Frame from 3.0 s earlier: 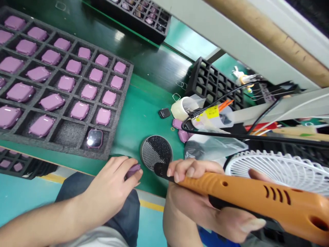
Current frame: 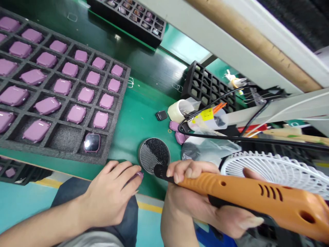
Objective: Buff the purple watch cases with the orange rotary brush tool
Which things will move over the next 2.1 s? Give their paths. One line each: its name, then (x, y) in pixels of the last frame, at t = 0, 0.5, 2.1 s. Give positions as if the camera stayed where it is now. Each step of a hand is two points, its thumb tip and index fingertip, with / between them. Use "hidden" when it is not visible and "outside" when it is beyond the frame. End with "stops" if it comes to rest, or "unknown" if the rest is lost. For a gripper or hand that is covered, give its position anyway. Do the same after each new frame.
orange rotary tool: (244, 193) (233, 209) hidden
left hand: (134, 188)/(142, 178) (142, 188)/(143, 179) (142, 188)/(142, 178)
right hand: (277, 236)/(244, 168) outside/(249, 182) unknown

